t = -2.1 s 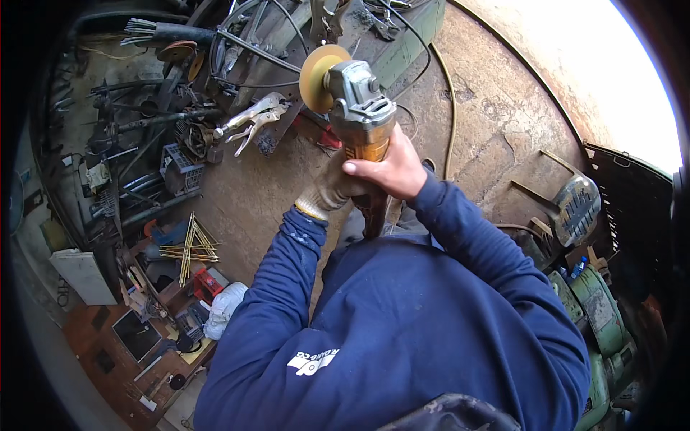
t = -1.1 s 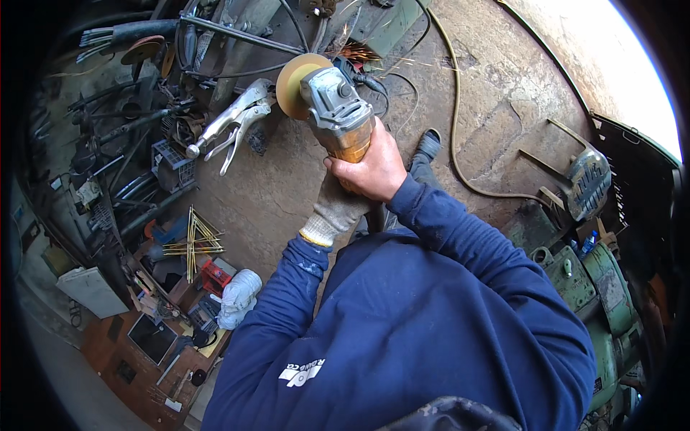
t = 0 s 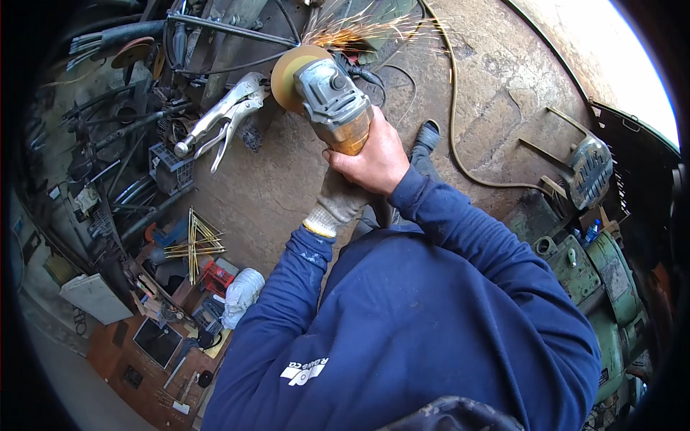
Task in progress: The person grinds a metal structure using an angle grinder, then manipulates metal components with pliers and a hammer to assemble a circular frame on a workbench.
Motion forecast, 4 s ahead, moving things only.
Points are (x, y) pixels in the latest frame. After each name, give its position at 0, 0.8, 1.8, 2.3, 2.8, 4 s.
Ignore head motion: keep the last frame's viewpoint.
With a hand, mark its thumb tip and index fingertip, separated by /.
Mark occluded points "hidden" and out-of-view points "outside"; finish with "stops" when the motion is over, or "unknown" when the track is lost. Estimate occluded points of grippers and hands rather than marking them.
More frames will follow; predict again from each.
orange angle grinder: (334, 112) (336, 113) (337, 115) (349, 110) (344, 109) (344, 107)
right hand: (329, 155)/(356, 105) (331, 153)/(356, 107) (331, 154)/(356, 110) (341, 150)/(371, 103) stops

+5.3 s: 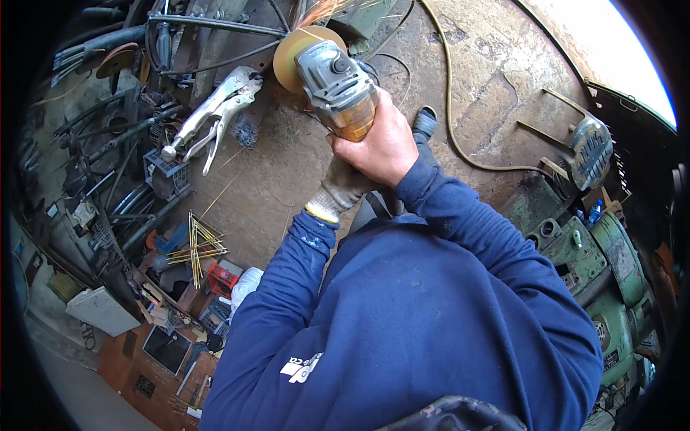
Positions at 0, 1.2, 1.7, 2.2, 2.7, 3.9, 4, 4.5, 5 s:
orange angle grinder: (339, 98) (337, 96) (339, 97) (340, 96) (343, 95) (342, 97) (343, 98) (429, 109) (453, 114)
left hand: (392, 173)/(377, 125) (392, 168)/(375, 121) (393, 172)/(375, 122) (394, 172)/(377, 122) (397, 175)/(379, 121) (398, 179)/(380, 122) (398, 179)/(382, 126) (407, 203)/(399, 163) (410, 195)/(390, 154)
right hand: (336, 139)/(364, 92) (336, 138)/(364, 86) (337, 136)/(366, 83) (337, 136)/(367, 89) (341, 135)/(370, 85) (339, 137)/(369, 86) (341, 139)/(370, 89) (407, 111)/(423, 87) (454, 101)/(465, 88)

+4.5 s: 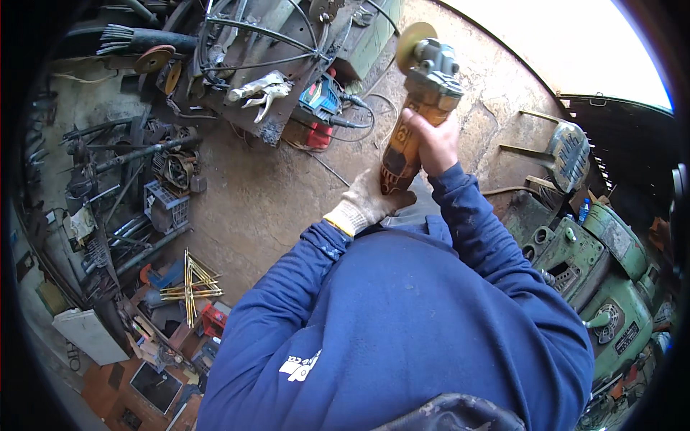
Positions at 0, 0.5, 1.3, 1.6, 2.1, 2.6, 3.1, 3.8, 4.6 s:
orange angle grinder: (423, 110) (442, 115) (364, 64) (334, 49) (330, 47) (346, 54) (371, 58) hidden hidden
dark-handled screwdriver: hidden hidden hidden hidden hidden hidden hidden (199, 44) (210, 31)
left hand: (411, 199)/(400, 167) (413, 190)/(391, 160) (387, 83)/(363, 88) (351, 55)/(328, 66) (344, 46)/(318, 62) (350, 42)/(319, 58) (385, 136)/(367, 133) (180, 74)/(175, 70) (217, 50)/(205, 38)
right hand: (406, 112)/(416, 95) (441, 105)/(449, 97) (436, 97)/(437, 97) (494, 156)/(489, 163) (499, 161)/(497, 165) (505, 156)/(504, 159) (490, 134)/(489, 138) (469, 126)/(469, 132) (441, 164)/(450, 165)

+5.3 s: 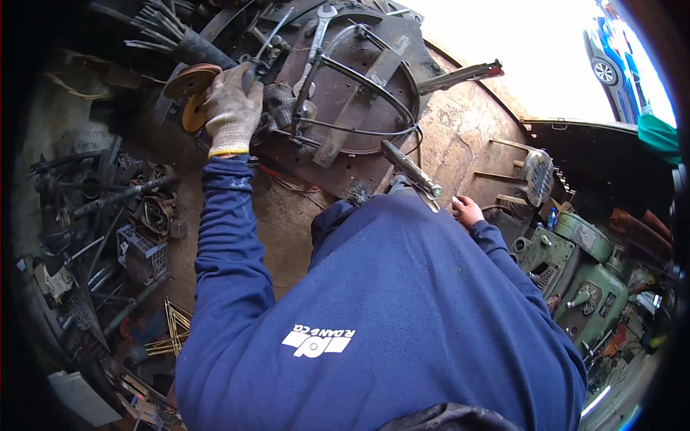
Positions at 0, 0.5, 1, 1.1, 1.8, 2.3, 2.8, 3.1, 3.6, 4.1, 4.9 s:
left hand: (252, 83)/(241, 64) (251, 85)/(237, 70) (270, 89)/(262, 75) (272, 88)/(264, 73) (270, 82)/(263, 71) (280, 108)/(267, 98) (269, 86)/(254, 76) (353, 91)/(346, 55) (266, 83)/(245, 66) (300, 177)/(280, 167) (332, 235)/(327, 229)
right hand: (450, 197)/(451, 198) (446, 203)/(449, 204) (445, 197)/(446, 197) (444, 199)/(447, 199) (441, 205)/(443, 205) (437, 199)/(439, 201) (435, 201)/(438, 202) (433, 199)/(436, 200) (436, 189)/(436, 190) (452, 157)/(450, 159) (451, 149)/(453, 152)

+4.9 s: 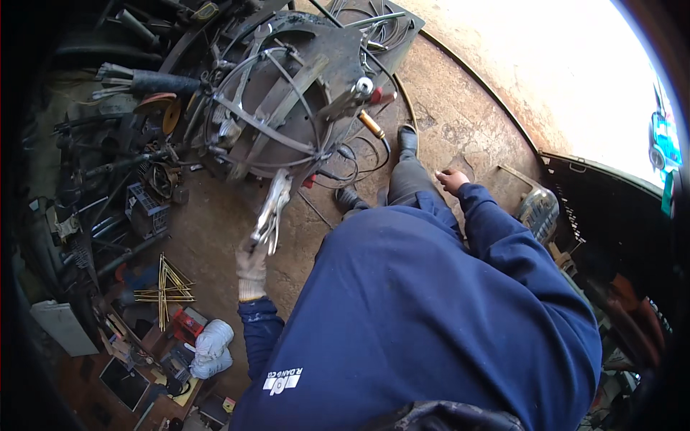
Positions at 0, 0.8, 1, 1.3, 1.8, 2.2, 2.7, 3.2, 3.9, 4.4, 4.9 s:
steel locking pliers: hidden outside outside outside outside outside outside (203, 119) outside (384, 20) (368, 33)
curved metal strip: hidden hidden hidden hidden (365, 22) (404, 9) outside (299, 61) outside (397, 9) (378, 19)
left hand: (262, 238)/(264, 231) (376, 299)/(368, 292) (396, 306)/(388, 291) (405, 291)/(394, 279) (399, 261)/(388, 260) (359, 281)/(346, 286) (168, 213)/(141, 188) (313, 96)/(231, 88) (386, 17)/outside (234, 180)/(208, 177) (245, 213)/(223, 214)
right hand: (435, 172)/(441, 175) (376, 46)/(365, 37) (375, 45)/(368, 40) (372, 49)/(374, 50) (377, 18)/(384, 20) (426, 14)/(431, 20) outside (330, 43)/(271, 19) outside (379, 20)/(377, 27) (373, 27)/(383, 24)

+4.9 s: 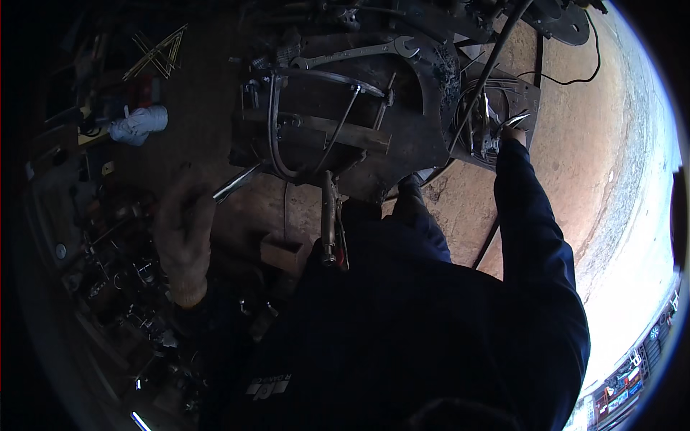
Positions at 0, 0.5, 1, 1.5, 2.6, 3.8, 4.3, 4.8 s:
large open-end wrench: (354, 53) (354, 53) (352, 42) (349, 32) hidden hidden hidden hidden
wooden-handled hammer: (334, 130) (334, 130) (334, 130) (334, 130) (334, 130) (339, 114) (341, 113) (358, 121)
left hand: (204, 200)/(193, 175) (180, 192)/(168, 168) (200, 229)/(185, 212) (235, 238)/(222, 228) (222, 209)/(216, 195) (258, 108)/(260, 89) (271, 109)/(259, 81) (231, 136)/(211, 128)
right hand: (500, 119)/(508, 127) (468, 69)/(473, 62) (294, 50)/(279, 52) outside (388, 119)/(400, 98) (395, 139)/(403, 116) (401, 94)/(395, 69) (374, 30)/(369, 16)

